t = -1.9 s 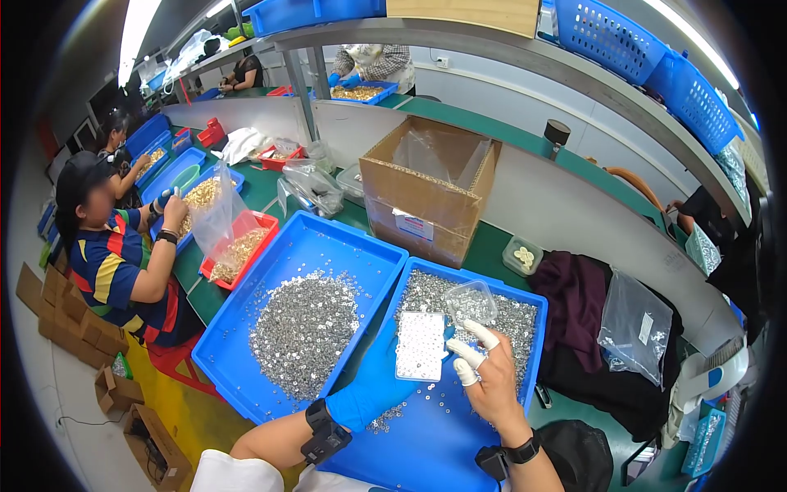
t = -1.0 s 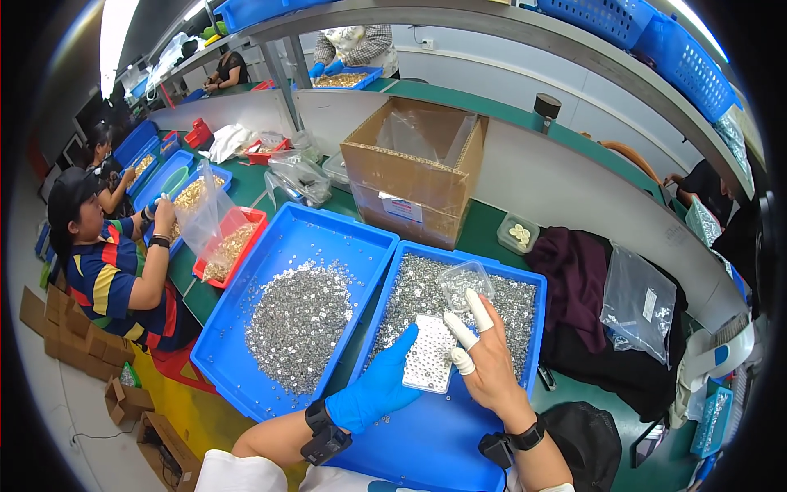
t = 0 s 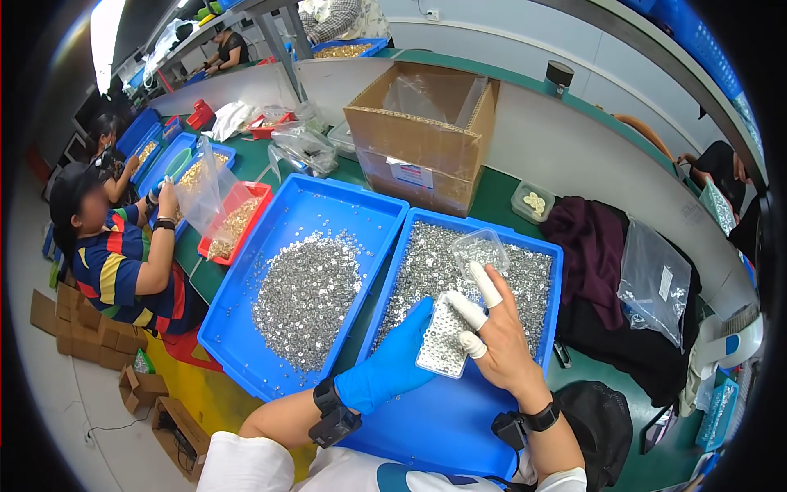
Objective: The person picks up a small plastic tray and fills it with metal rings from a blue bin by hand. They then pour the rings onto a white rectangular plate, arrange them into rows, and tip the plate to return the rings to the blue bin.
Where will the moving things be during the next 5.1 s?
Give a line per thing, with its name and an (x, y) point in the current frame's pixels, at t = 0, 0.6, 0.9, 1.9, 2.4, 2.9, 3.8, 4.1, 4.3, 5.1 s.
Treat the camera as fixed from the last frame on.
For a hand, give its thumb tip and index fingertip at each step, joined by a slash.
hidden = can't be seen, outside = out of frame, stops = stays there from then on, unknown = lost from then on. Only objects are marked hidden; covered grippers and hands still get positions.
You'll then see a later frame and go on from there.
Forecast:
white rectangular plate with metal rings: (448, 336) (446, 323) (447, 327) (441, 320) (444, 326) (449, 338) (444, 328) (447, 330) (448, 332) (426, 321)
left hand: (426, 302)/(458, 298) (424, 294)/(456, 289) (422, 297)/(459, 294) (414, 288)/(455, 286) (419, 293)/(452, 292) (428, 303)/(461, 299) (413, 293)/(460, 296) (415, 297)/(460, 300) (413, 299)/(459, 299) (399, 290)/(443, 291)
right hand: (457, 337)/(455, 296) (448, 349)/(467, 282) (450, 344)/(467, 280) (460, 331)/(473, 281) (435, 362)/(429, 331) (442, 346)/(446, 303) (491, 306)/(480, 285) (480, 310)/(478, 290) (473, 317)/(478, 287) (472, 309)/(472, 283)

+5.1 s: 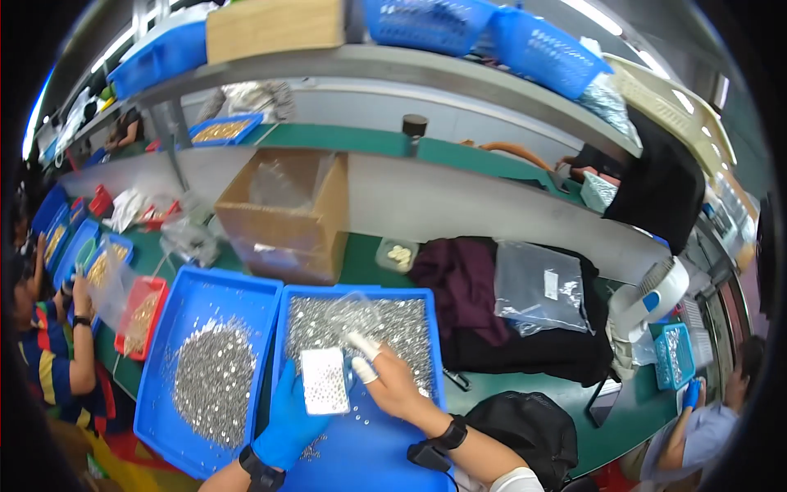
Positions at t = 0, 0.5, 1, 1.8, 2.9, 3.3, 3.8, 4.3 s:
white rectangular plate with metal rings: (325, 381) (330, 375) (327, 371) (341, 378) (319, 356) (316, 352) (321, 356) (328, 357)
left hand: (294, 359)/(332, 352) (309, 369)/(331, 351) (302, 362)/(329, 350) (313, 357)/(345, 349) (292, 338)/(318, 325) (288, 335)/(314, 322) (290, 335)/(317, 323) (297, 336)/(322, 323)
right hand: (360, 362)/(354, 340) (356, 356)/(353, 332) (346, 353)/(340, 331) (367, 359)/(360, 339) (361, 298)/(343, 298) (349, 312)/(333, 317) (346, 313)/(331, 318) (357, 304)/(340, 319)

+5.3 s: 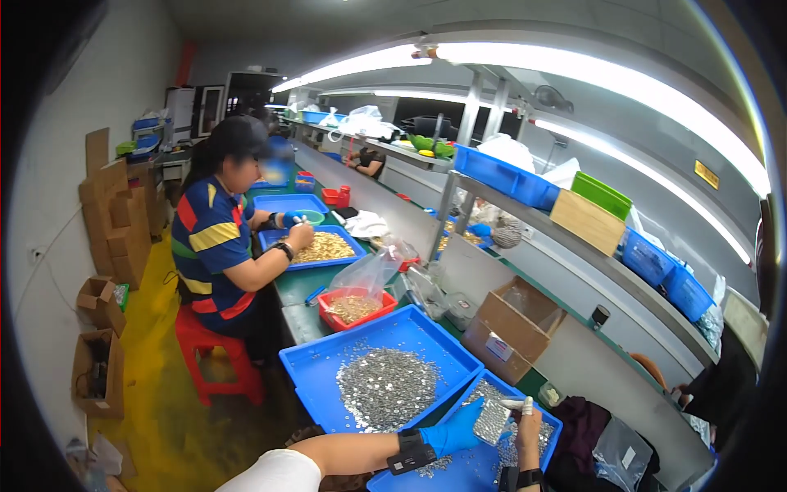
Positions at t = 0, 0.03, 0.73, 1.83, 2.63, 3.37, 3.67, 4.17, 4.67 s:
white rectangular plate with metal rings: (492, 422) (493, 423) (491, 436) (469, 432) stops
left hand: (486, 401)/(502, 408) (486, 401)/(503, 408) (490, 415)/(509, 421) (470, 408)/(486, 417) stops
right hand: (535, 399)/(511, 406) (534, 400)/(510, 406) (528, 400)/(504, 404) (495, 406)/(487, 401) stops

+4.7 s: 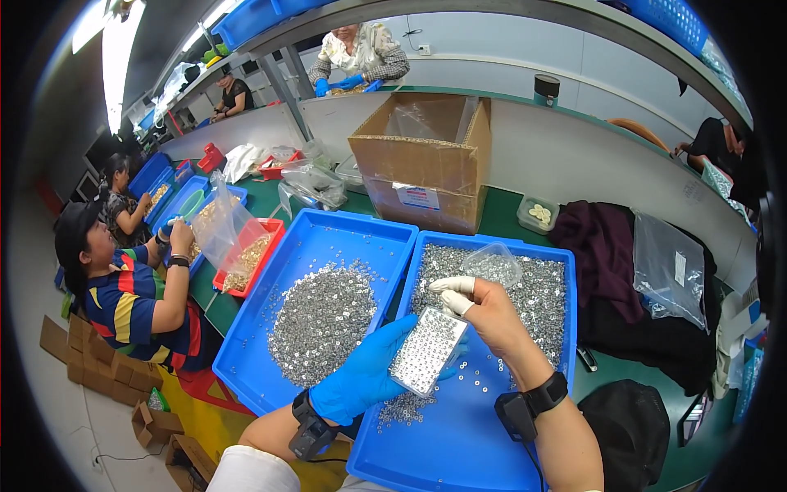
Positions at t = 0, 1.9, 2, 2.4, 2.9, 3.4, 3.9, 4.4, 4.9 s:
white rectangular plate with metal rings: (428, 352) (426, 351) (426, 350) (427, 349) (428, 348) (433, 345) (437, 338) (443, 342) (430, 345)

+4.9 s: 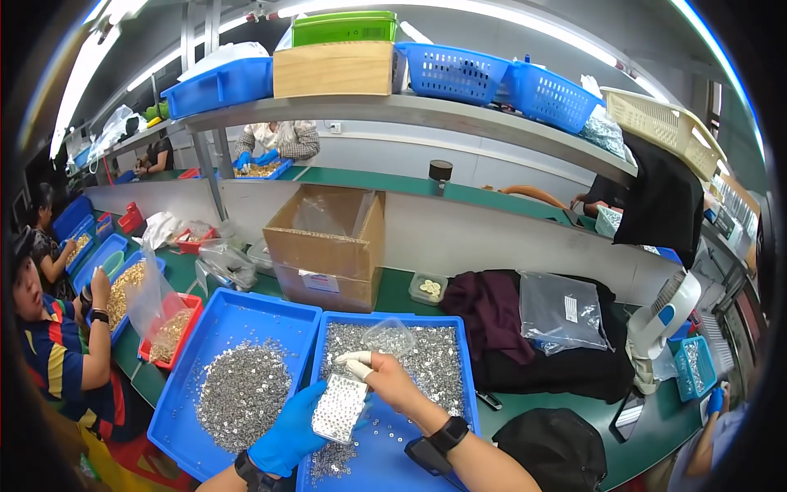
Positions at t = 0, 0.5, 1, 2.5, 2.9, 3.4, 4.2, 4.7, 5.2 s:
left hand: (322, 385)/(350, 382) (325, 388)/(349, 384) (342, 402)/(353, 386) (326, 383)/(352, 382) (331, 383)/(358, 382) (320, 379)/(352, 381) (312, 377)/(351, 382) (311, 377)/(352, 381) (312, 378)/(335, 378)
right hand: (348, 364)/(336, 362) (346, 376)/(341, 380) (350, 375)/(345, 379) (357, 370)/(347, 373) (354, 368)/(346, 372) (354, 368)/(345, 370) (354, 366)/(341, 363) (355, 364)/(338, 353) (354, 366)/(337, 357)

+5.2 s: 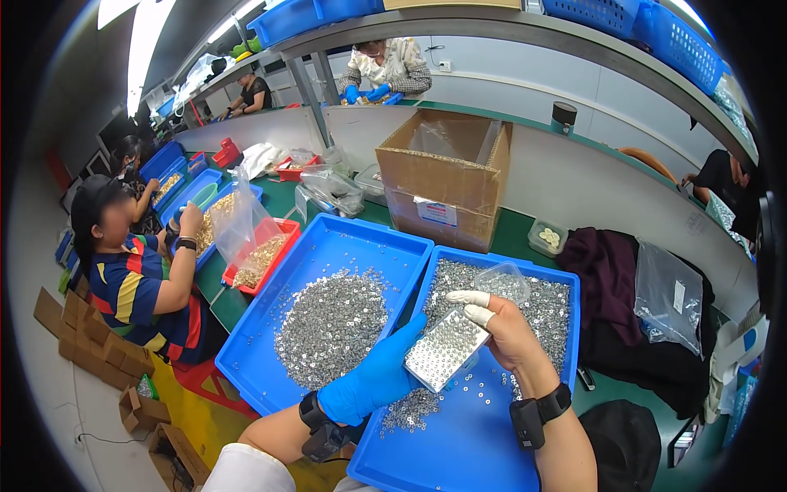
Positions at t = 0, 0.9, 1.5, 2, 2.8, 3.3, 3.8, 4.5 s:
white rectangular plate with metal rings: (448, 348) (450, 347) (448, 347) (454, 352) (430, 329) (427, 319) (439, 316) (451, 322)
left hand: (418, 317)/(441, 320) (419, 313)/(446, 319) (413, 308)/(446, 320) (422, 323)/(459, 330) (389, 303)/(430, 303) (390, 297)/(429, 300) (408, 294)/(442, 311) (464, 304)/(446, 255)
right hand: (467, 311)/(450, 297) (468, 314)/(452, 297) (468, 314)/(452, 296) (472, 299)/(457, 290) (471, 323)/(427, 310) (460, 306)/(431, 309) (469, 305)/(444, 305) (467, 307)/(446, 308)

